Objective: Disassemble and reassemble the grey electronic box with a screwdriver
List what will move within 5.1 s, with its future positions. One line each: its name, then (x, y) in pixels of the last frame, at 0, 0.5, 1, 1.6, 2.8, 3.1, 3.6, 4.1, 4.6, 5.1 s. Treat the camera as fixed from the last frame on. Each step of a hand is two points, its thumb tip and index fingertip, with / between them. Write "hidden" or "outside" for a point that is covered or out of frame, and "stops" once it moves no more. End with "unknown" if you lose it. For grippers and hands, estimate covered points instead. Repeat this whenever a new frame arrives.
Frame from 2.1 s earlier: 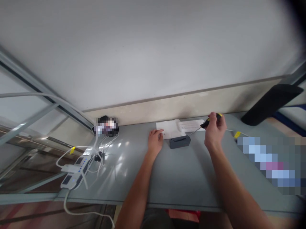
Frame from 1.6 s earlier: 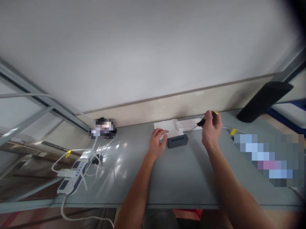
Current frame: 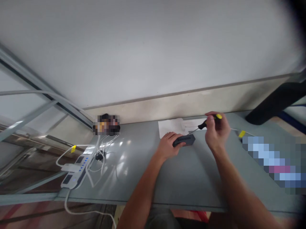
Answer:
left hand: (186, 143)/(184, 137) (186, 143)/(184, 137) (186, 143)/(184, 137) (185, 143)/(184, 136) (185, 142)/(184, 136) (185, 143)/(184, 136) (185, 142)/(184, 136) (185, 142)/(184, 137) (184, 141)/(184, 136) (178, 136)/(179, 136)
right hand: (210, 116)/(206, 116) (214, 114)/(210, 114) (207, 116)/(214, 103) (212, 116)/(212, 109) (213, 116)/(214, 106) (208, 117)/(216, 108) (209, 117)/(216, 108) (208, 117)/(215, 109) (210, 116)/(218, 108) (204, 118)/(211, 111)

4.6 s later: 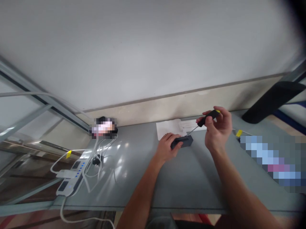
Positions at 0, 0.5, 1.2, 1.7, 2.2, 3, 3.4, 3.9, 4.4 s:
black and yellow screwdriver: (204, 122) (197, 122) (202, 121) (207, 126) (205, 127) (206, 124) (206, 124) (206, 123) (203, 125)
left hand: (182, 143)/(182, 137) (176, 137)/(177, 137) (164, 134)/(164, 134) (179, 144)/(179, 137) (177, 140)/(178, 137) (181, 144)/(181, 139) (180, 142)/(181, 139) (179, 141)/(180, 139) (177, 138)/(181, 139)
right hand: (207, 117)/(215, 109) (201, 119)/(208, 111) (205, 115)/(211, 110) (211, 114)/(212, 113) (207, 115)/(209, 115) (213, 115)/(215, 112) (212, 114)/(215, 112) (213, 114)/(217, 110) (210, 117)/(214, 112)

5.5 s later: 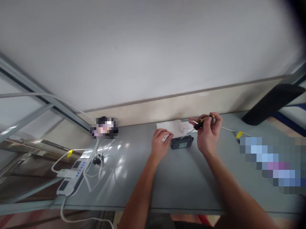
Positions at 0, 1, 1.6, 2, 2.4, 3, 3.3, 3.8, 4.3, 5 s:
black and yellow screwdriver: (198, 126) (192, 125) (189, 128) (190, 129) (190, 129) stops
left hand: (172, 134)/(172, 135) (172, 136)/(175, 135) (174, 142)/(178, 139) (175, 142)/(178, 139) (177, 142)/(179, 139) (179, 142)/(181, 141) stops
right hand: (209, 117)/(211, 115) (200, 119)/(203, 116) (194, 122)/(199, 119) (192, 124)/(197, 120) (192, 125)/(199, 120) (195, 124)/(201, 119) stops

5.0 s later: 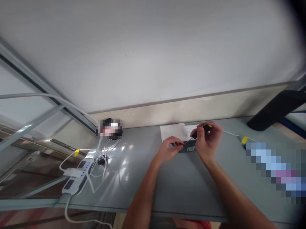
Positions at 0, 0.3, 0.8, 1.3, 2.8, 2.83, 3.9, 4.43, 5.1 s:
black and yellow screwdriver: (196, 134) (196, 134) (196, 134) (196, 134) (203, 130) (204, 130) (211, 137) (199, 139) (203, 141)
grey electronic box: (188, 147) (188, 147) (188, 147) (188, 147) (188, 146) (188, 146) (188, 144) (191, 152) (189, 152)
left hand: (183, 146)/(185, 145) (184, 147)/(184, 145) (184, 148)/(184, 145) (185, 149)/(184, 145) (167, 137)/(168, 136) (168, 137)/(169, 136) (185, 149)/(187, 142) (191, 159)/(195, 151) (193, 162)/(192, 147)
right hand: (198, 128)/(206, 125) (198, 129)/(205, 125) (198, 128)/(205, 124) (199, 128)/(206, 124) (212, 121)/(215, 121) (211, 121)/(214, 121) (206, 122)/(207, 125) (191, 141)/(192, 142) (194, 142)/(198, 144)

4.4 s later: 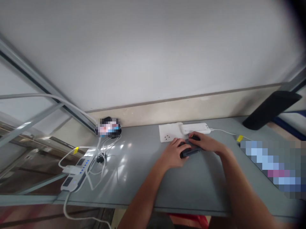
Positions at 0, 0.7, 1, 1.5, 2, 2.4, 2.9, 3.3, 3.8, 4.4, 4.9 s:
black and yellow screwdriver: (196, 137) (200, 139) (200, 139) (212, 137) (197, 131) (194, 131) (194, 131) (191, 137) (191, 134) stops
grey electronic box: (189, 151) (187, 151) (186, 152) (182, 149) stops
grey box cover: (191, 148) (190, 147) (191, 148) (201, 144) (210, 144) stops
left hand: (188, 157)/(192, 149) (190, 160)/(189, 146) (191, 162)/(190, 146) (177, 156)/(184, 144) (183, 156)/(184, 144) (184, 155)/(184, 146) (184, 156)/(184, 145) (189, 159)/(187, 144) stops
right hand: (189, 140)/(190, 140) (191, 141)/(195, 142) (193, 141)/(195, 141) (205, 138)/(207, 138) (197, 121)/(200, 122) (190, 125)/(192, 126) (188, 127)/(191, 127) (193, 128)/(191, 133) (197, 125)/(190, 129) (193, 127)/(187, 130) (194, 126)/(188, 131)

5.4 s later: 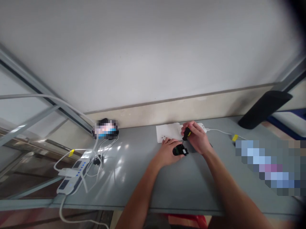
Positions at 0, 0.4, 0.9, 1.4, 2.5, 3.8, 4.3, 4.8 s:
left hand: (185, 157)/(184, 144) (185, 158)/(184, 145) (185, 158)/(183, 145) (185, 157)/(184, 145) (185, 157)/(184, 145) (184, 157)/(183, 146) (184, 157)/(181, 147) (184, 157)/(179, 151)

